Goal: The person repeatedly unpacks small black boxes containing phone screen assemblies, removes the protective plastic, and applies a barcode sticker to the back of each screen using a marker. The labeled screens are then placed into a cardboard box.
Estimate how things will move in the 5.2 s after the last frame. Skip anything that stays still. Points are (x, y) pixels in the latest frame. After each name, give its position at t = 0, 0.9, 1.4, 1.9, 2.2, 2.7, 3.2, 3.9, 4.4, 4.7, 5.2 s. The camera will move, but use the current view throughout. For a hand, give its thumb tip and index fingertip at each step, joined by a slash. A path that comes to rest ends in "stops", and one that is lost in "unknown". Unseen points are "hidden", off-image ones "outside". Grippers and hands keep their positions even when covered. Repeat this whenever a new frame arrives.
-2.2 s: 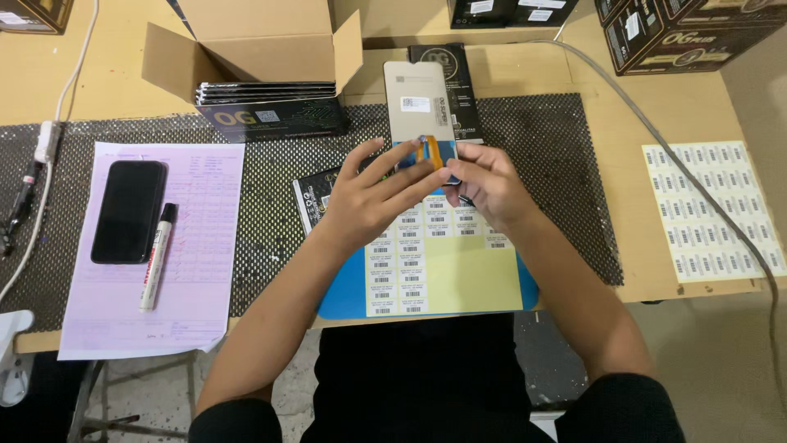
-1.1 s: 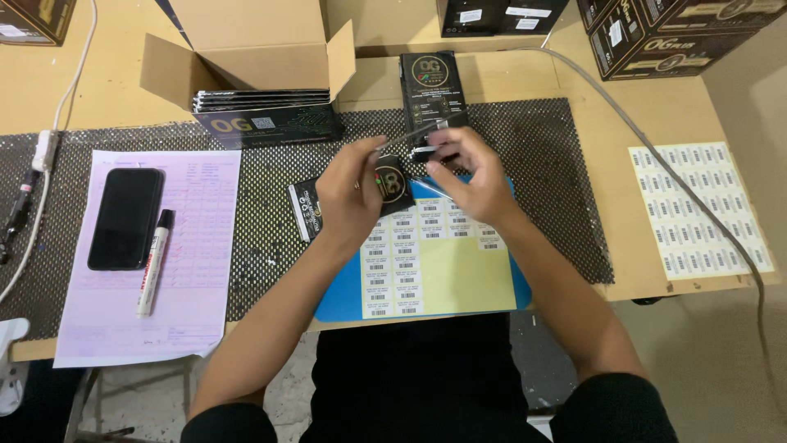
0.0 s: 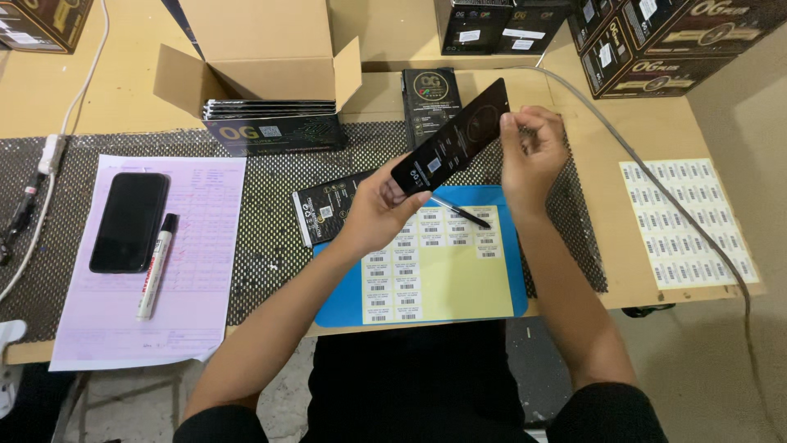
phone screen assembly with orange flex cable: (451, 139) (398, 77) (414, 83) (405, 78) (401, 75) (399, 78) (405, 90) (444, 186) (440, 177) (439, 172) (417, 119)
left hand: (430, 192)/(423, 153) (375, 154)/(356, 128) (384, 162)/(362, 120) (379, 161)/(358, 124) (380, 161)/(358, 125) (379, 157)/(349, 110) (380, 159)/(348, 102) (395, 179)/(408, 165) (385, 156)/(401, 163) (381, 159)/(395, 176) (397, 166)/(395, 145)
right hand: (505, 115)/(512, 116) (511, 151)/(508, 152) (502, 169)/(495, 164) (470, 199)/(473, 198) (469, 192)/(469, 194) (490, 182)/(489, 181) (493, 164)/(494, 170) (508, 130)/(494, 120) (513, 128)/(505, 137) (513, 127)/(504, 141) (517, 133)/(510, 135)

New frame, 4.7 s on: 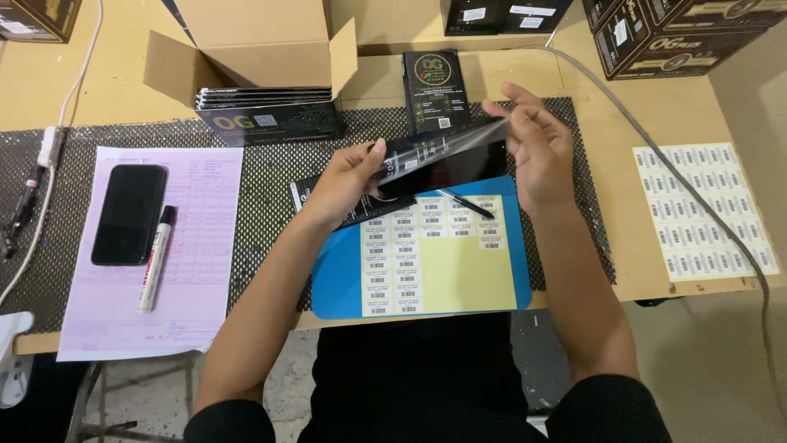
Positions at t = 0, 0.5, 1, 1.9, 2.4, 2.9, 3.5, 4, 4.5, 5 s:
phone screen assembly with orange flex cable: (440, 160) (415, 105) (420, 89) (422, 105) (420, 104) (428, 113) (443, 141) (456, 178) (388, 117) (415, 127)
left hand: (380, 147)/(395, 165) (395, 155)/(393, 132) (396, 157)/(382, 115) (391, 152)/(383, 116) (387, 151)/(383, 118) (395, 156)/(393, 126) (381, 152)/(403, 141) (434, 201)/(442, 192) (396, 151)/(384, 135) (413, 163)/(402, 145)
right hand: (518, 112)/(509, 126) (522, 119)/(514, 120) (534, 115)/(526, 123) (452, 158)/(446, 142) (430, 175)/(419, 131) (485, 117)/(491, 77) (504, 129)/(505, 132) (468, 141)/(474, 139) (443, 214)/(448, 208) (492, 243)/(488, 236)

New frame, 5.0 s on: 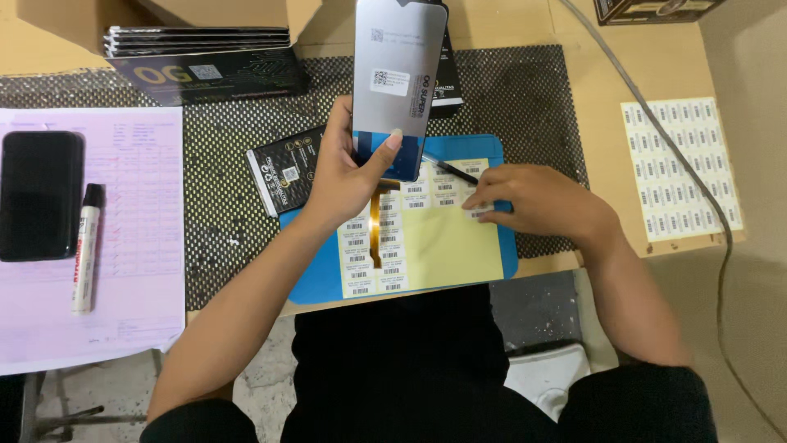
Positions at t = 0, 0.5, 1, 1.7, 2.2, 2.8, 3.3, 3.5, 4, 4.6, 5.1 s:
phone screen assembly with orange flex cable: (396, 86) (397, 91) (397, 95) (390, 92) (387, 88) (390, 89) (389, 98) (380, 117) (346, 102) (340, 103) (370, 109)
clear ballpoint pen with black grip: (454, 171) (454, 171) (454, 171) (454, 171) (454, 171) (454, 171) (454, 171) (451, 170) (444, 169) (482, 114) (472, 174)
small white barcode sticker: (480, 213) (478, 214) (479, 213) (503, 196) (408, 120) (384, 107) (387, 111) (379, 124) (351, 106) (349, 107) (379, 118)
left hand: (395, 130)/(381, 108) (400, 137)/(384, 112) (399, 137)/(386, 112) (393, 135)/(376, 106) (391, 128)/(375, 99) (393, 139)/(374, 112) (398, 135)/(379, 119) (385, 124)/(377, 132) (336, 94)/(349, 86) (334, 100)/(345, 108) (376, 126)/(371, 106)
right hand: (480, 218)/(474, 209) (476, 223)/(471, 211) (474, 222)/(461, 210) (494, 212)/(504, 199) (416, 118)/(401, 104) (391, 110)/(395, 53) (407, 99)/(417, 78) (400, 120)/(407, 103) (431, 170)/(446, 152) (463, 106)/(436, 90) (395, 144)/(419, 151)

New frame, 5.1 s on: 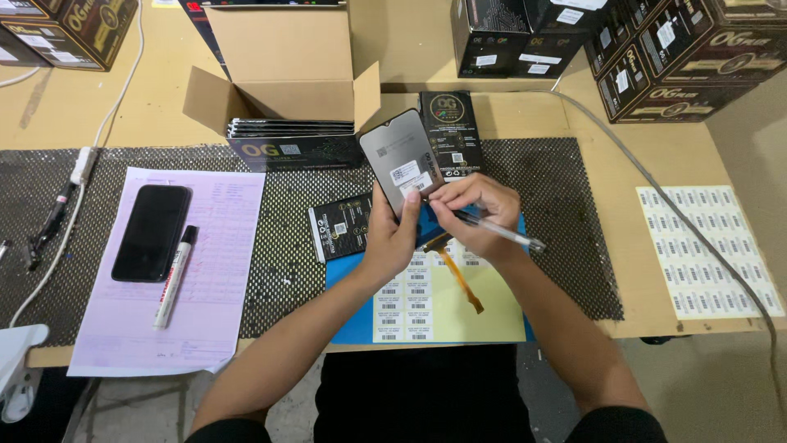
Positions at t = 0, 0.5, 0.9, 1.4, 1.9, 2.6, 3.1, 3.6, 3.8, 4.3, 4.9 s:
phone screen assembly with orange flex cable: (409, 176) (410, 182) (411, 180) (410, 180) (411, 181) (408, 179) (407, 178) (400, 176) (408, 180) (452, 211) (485, 136)
flat black OG screen box: (359, 226) (359, 226) (359, 226) (359, 226) (359, 226) (359, 226) (359, 226) (359, 226) (359, 226) (359, 226) (361, 198)
clear ballpoint pen with black grip: (487, 225) (486, 222) (484, 222) (480, 223) (482, 225) (477, 231) (479, 226) (462, 209) (462, 224) (461, 238) (461, 238)
small white barcode sticker: (416, 183) (418, 191) (418, 190) (416, 188) (418, 188) (416, 188) (414, 185) (405, 181) (413, 184) (451, 215) (485, 139)
left hand: (413, 189)/(410, 174) (415, 194)/(412, 186) (413, 195)/(413, 189) (414, 194)/(411, 187) (413, 196)/(412, 190) (413, 190)/(411, 186) (411, 191)/(412, 185) (388, 179)/(387, 152) (399, 181)/(408, 167) (421, 193)/(422, 228) (411, 220)/(388, 164)
right hand: (427, 204)/(447, 210) (445, 182)/(459, 209) (445, 180)/(459, 208) (444, 180)/(454, 208) (446, 180)/(458, 206) (445, 179)/(455, 209) (447, 180)/(455, 209) (449, 218)/(455, 202) (438, 242)/(474, 228) (482, 172)/(470, 144) (538, 134)/(546, 109)

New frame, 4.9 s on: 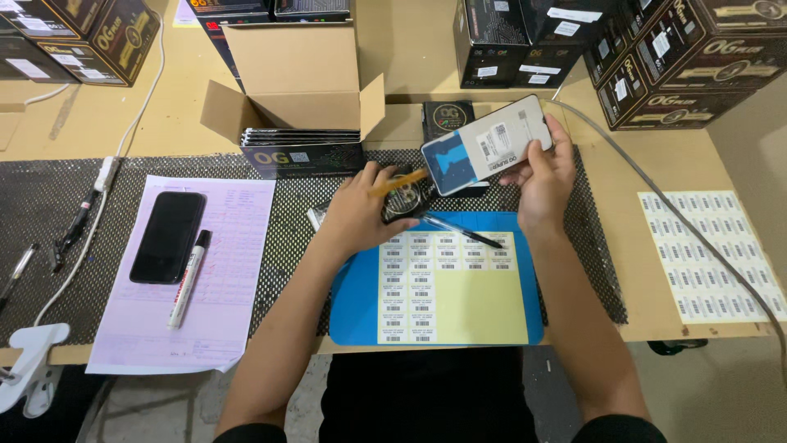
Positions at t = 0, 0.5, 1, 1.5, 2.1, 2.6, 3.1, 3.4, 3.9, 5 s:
phone screen assembly with orange flex cable: (487, 145) (473, 147) (481, 152) (423, 177) hidden hidden hidden hidden hidden hidden
flat black OG screen box: (368, 204) (374, 197) (378, 200) (377, 196) (332, 150) (305, 134) (302, 135) (304, 130) stops
flat black OG screen box: (451, 133) (451, 133) (451, 133) (451, 133) (451, 133) (451, 133) (451, 133) (453, 148) (409, 167) (387, 194)
small white barcode sticker: (487, 148) (473, 150) (474, 166) hidden hidden hidden hidden hidden hidden hidden
left hand: (416, 226)/(393, 172) (429, 210)/(397, 140) (434, 217)/(406, 148) (429, 208)/(401, 146) (312, 154)/(325, 149) (306, 133)/(319, 114) (342, 143)/(323, 132) (356, 151)/(333, 132) (438, 223)/(368, 136) (413, 236)/(410, 165)
right hand: (538, 142)/(545, 118) (528, 145)/(542, 119) (527, 152)/(539, 126) (436, 198)/(431, 173) (471, 171)/(483, 143) (471, 169)/(476, 149) (469, 164)/(490, 153) (474, 162)/(488, 158) (448, 193)/(450, 179) (557, 130)/(538, 146)

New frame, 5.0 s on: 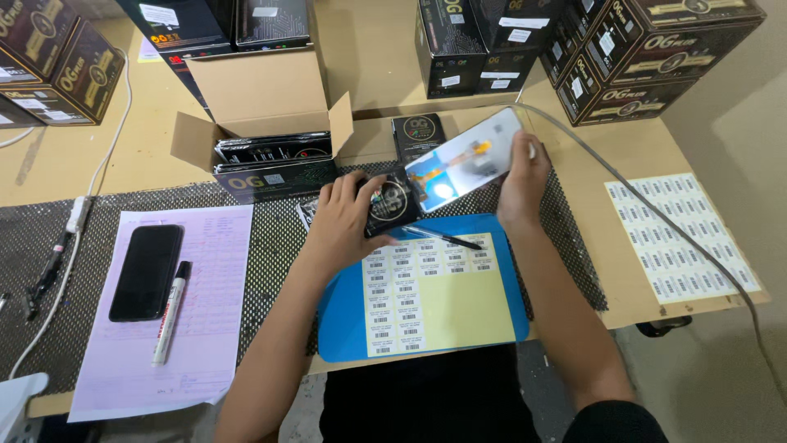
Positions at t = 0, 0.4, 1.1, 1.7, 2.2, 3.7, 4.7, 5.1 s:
phone screen assembly with orange flex cable: (469, 160) (439, 205) (409, 166) (429, 145) (423, 148) (492, 99) (434, 136) (397, 176)
left hand: (393, 245)/(383, 176) (413, 227)/(422, 220) (430, 248)/(428, 243) (417, 234)/(431, 245) (413, 237)/(427, 247) (439, 248)/(432, 216) (432, 246)/(430, 231) (401, 218)/(414, 213)
right hand: (518, 130)/(502, 148) (480, 156)/(467, 182) (438, 219)/(435, 226) (446, 205)/(436, 205) (440, 207)/(430, 207) (492, 152)/(484, 153) (446, 180)/(439, 187) (423, 202)/(412, 212)

